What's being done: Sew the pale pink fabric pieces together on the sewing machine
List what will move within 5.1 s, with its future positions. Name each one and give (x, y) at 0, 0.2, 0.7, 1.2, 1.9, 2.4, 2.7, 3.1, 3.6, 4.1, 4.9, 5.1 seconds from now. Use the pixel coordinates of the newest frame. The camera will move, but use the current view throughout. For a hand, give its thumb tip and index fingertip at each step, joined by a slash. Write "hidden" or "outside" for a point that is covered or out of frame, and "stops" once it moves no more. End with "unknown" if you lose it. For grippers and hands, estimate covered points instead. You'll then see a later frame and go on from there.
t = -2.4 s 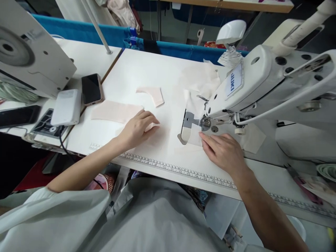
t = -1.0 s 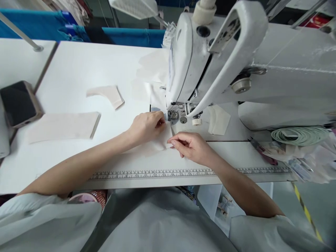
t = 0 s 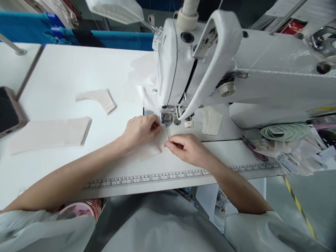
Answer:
long pale pink fabric panel: (144, 148) (144, 148) (142, 146) (141, 142) (142, 143) (143, 144) (142, 144) (139, 143) (139, 142) (140, 140) (129, 141) (129, 141)
left hand: (158, 126)/(155, 128) (158, 126)/(156, 127) (152, 130)/(150, 125) (137, 131)/(139, 127) (152, 129)/(156, 124) (152, 130)/(156, 125) (151, 129)/(156, 124) (125, 152)/(132, 143) (122, 152)/(133, 142) (121, 153)/(135, 142) (205, 148)/(207, 146) (207, 131)/(210, 130)
right hand: (168, 142)/(167, 148) (169, 135)/(165, 129) (164, 137)/(162, 128) (167, 135)/(162, 128) (166, 136)/(162, 127) (164, 137)/(163, 128) (167, 136)/(162, 127) (170, 136)/(163, 127) (170, 136)/(163, 127) (172, 136)/(165, 129) (218, 128)/(214, 130) (220, 128)/(214, 131)

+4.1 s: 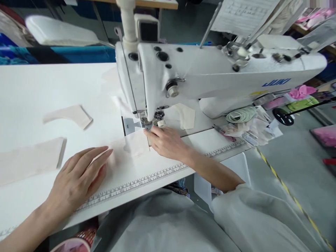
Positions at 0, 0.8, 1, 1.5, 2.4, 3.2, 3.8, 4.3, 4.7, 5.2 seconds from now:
long pale pink fabric panel: (123, 149) (115, 155) stops
sheer pale fabric piece: (186, 116) (185, 115) (185, 116) (184, 115) (188, 115) (188, 115) (187, 116) (195, 116) (221, 148) (168, 158)
left hand: (104, 166)/(115, 151) (182, 141)/(184, 140) (183, 127)/(186, 125) (184, 123)/(184, 126) (185, 125)/(186, 128) (188, 123)/(190, 127) (187, 124)/(188, 127) (190, 122)/(189, 118) (190, 122)/(191, 114) (161, 167)/(160, 156)
right hand: (153, 138)/(146, 133) (192, 123)/(189, 125) (193, 122)/(190, 126) (193, 123)/(189, 126) (198, 119)/(194, 123) (197, 120)/(194, 123) (197, 118)/(195, 121) (205, 112)/(197, 110) (233, 137)/(223, 140) (173, 147)/(173, 151)

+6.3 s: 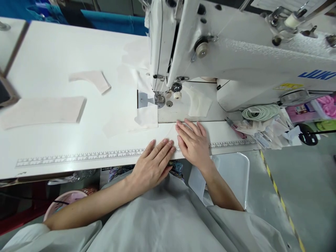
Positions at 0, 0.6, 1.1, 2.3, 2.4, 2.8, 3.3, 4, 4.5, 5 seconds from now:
long pale pink fabric panel: (129, 122) (129, 122) (129, 122) (129, 122) (129, 122) (133, 120) (132, 115) (131, 115) (133, 112) (133, 112)
sheer pale fabric piece: (170, 136) (162, 138) (145, 122) (148, 115) (148, 114) (147, 117) (149, 116) hidden hidden hidden
left hand: (172, 165)/(176, 148) (156, 149)/(158, 133) (148, 112)/(145, 117) (150, 103)/(150, 105) (150, 103)/(150, 106) (149, 104)/(150, 106) (152, 115)/(155, 109) (154, 119)/(155, 108) stops
right hand: (180, 136)/(175, 126) (173, 130)/(172, 131) (151, 133)/(147, 133) (155, 122)/(152, 126) (156, 121)/(153, 125) (158, 119)/(156, 112) (157, 119)/(156, 114) (158, 116)/(156, 109) stops

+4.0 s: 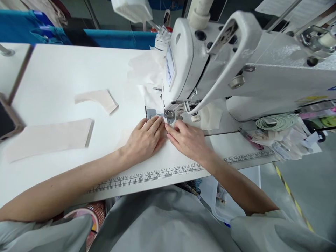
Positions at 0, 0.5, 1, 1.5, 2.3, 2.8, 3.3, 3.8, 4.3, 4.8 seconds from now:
long pale pink fabric panel: (143, 138) (145, 134) (144, 134) (144, 131) stops
left hand: (165, 137)/(165, 124) (166, 136)/(166, 122) (165, 135)/(166, 122) (164, 133)/(166, 120) (166, 141)/(168, 131) (164, 141)/(163, 140) (162, 138)/(163, 138) (163, 138)/(164, 138) (165, 138)/(165, 137) (163, 138)/(167, 137)
right hand: (169, 133)/(166, 124) (171, 131)/(167, 123) (170, 131)/(166, 123) (173, 124)/(172, 119) (175, 136)/(171, 134) (175, 134)/(172, 138) (176, 135)/(173, 137) (176, 142)/(173, 141) (175, 145)/(170, 141) (176, 146)/(169, 142)

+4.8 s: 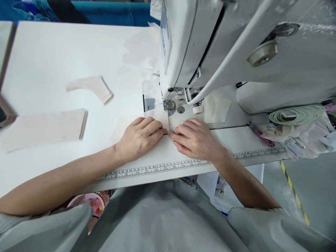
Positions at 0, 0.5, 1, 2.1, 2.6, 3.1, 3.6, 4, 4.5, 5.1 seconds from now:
long pale pink fabric panel: (140, 124) (139, 124) (140, 125) (138, 125) (138, 124) (138, 116) (138, 109) (138, 103) (137, 99) (135, 98)
sheer pale fabric piece: (159, 118) (159, 118) (159, 119) (157, 119) (158, 118) (157, 111) (155, 101) (153, 95) stops
small curved pale pink fabric piece: hidden hidden hidden hidden hidden hidden hidden hidden (89, 86) (92, 92)
left hand: (161, 132)/(166, 130) (160, 133)/(165, 133) (161, 135)/(164, 134) (164, 140)/(166, 136) (163, 141)/(165, 134) (163, 133)/(166, 124) (161, 124)/(164, 115) (161, 119)/(166, 109) (160, 119)/(163, 107) (102, 95)/(101, 100)
right hand: (175, 140)/(168, 135) (175, 140)/(168, 136) (176, 139)/(169, 137) (175, 139)/(169, 135) (174, 139)/(169, 134) (173, 130)/(169, 124) (172, 121)/(168, 114) (181, 109)/(178, 110) (181, 110)/(180, 112) (179, 117)/(176, 119)

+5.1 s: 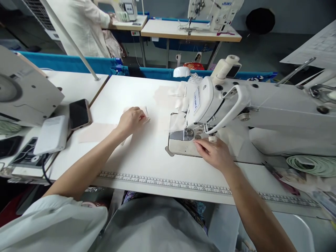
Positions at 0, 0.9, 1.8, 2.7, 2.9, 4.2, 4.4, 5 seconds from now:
small curved pale pink fabric piece: (141, 115) (177, 151) (180, 148) (184, 150) stops
long pale pink fabric panel: (99, 133) (99, 133) (109, 133) (135, 172) (141, 169) (162, 152) stops
left hand: (145, 117)/(143, 120) (178, 176)/(184, 160) (116, 135)/(116, 138) (143, 193)/(153, 186) (147, 189)/(155, 187) (182, 139)/(181, 141) stops
right hand: (197, 143)/(194, 144) (187, 153)/(182, 147) (192, 148)/(187, 142) (188, 162)/(181, 161) (185, 186)/(177, 188) (186, 160)/(180, 162) (186, 159)/(181, 162) (193, 147)/(189, 143)

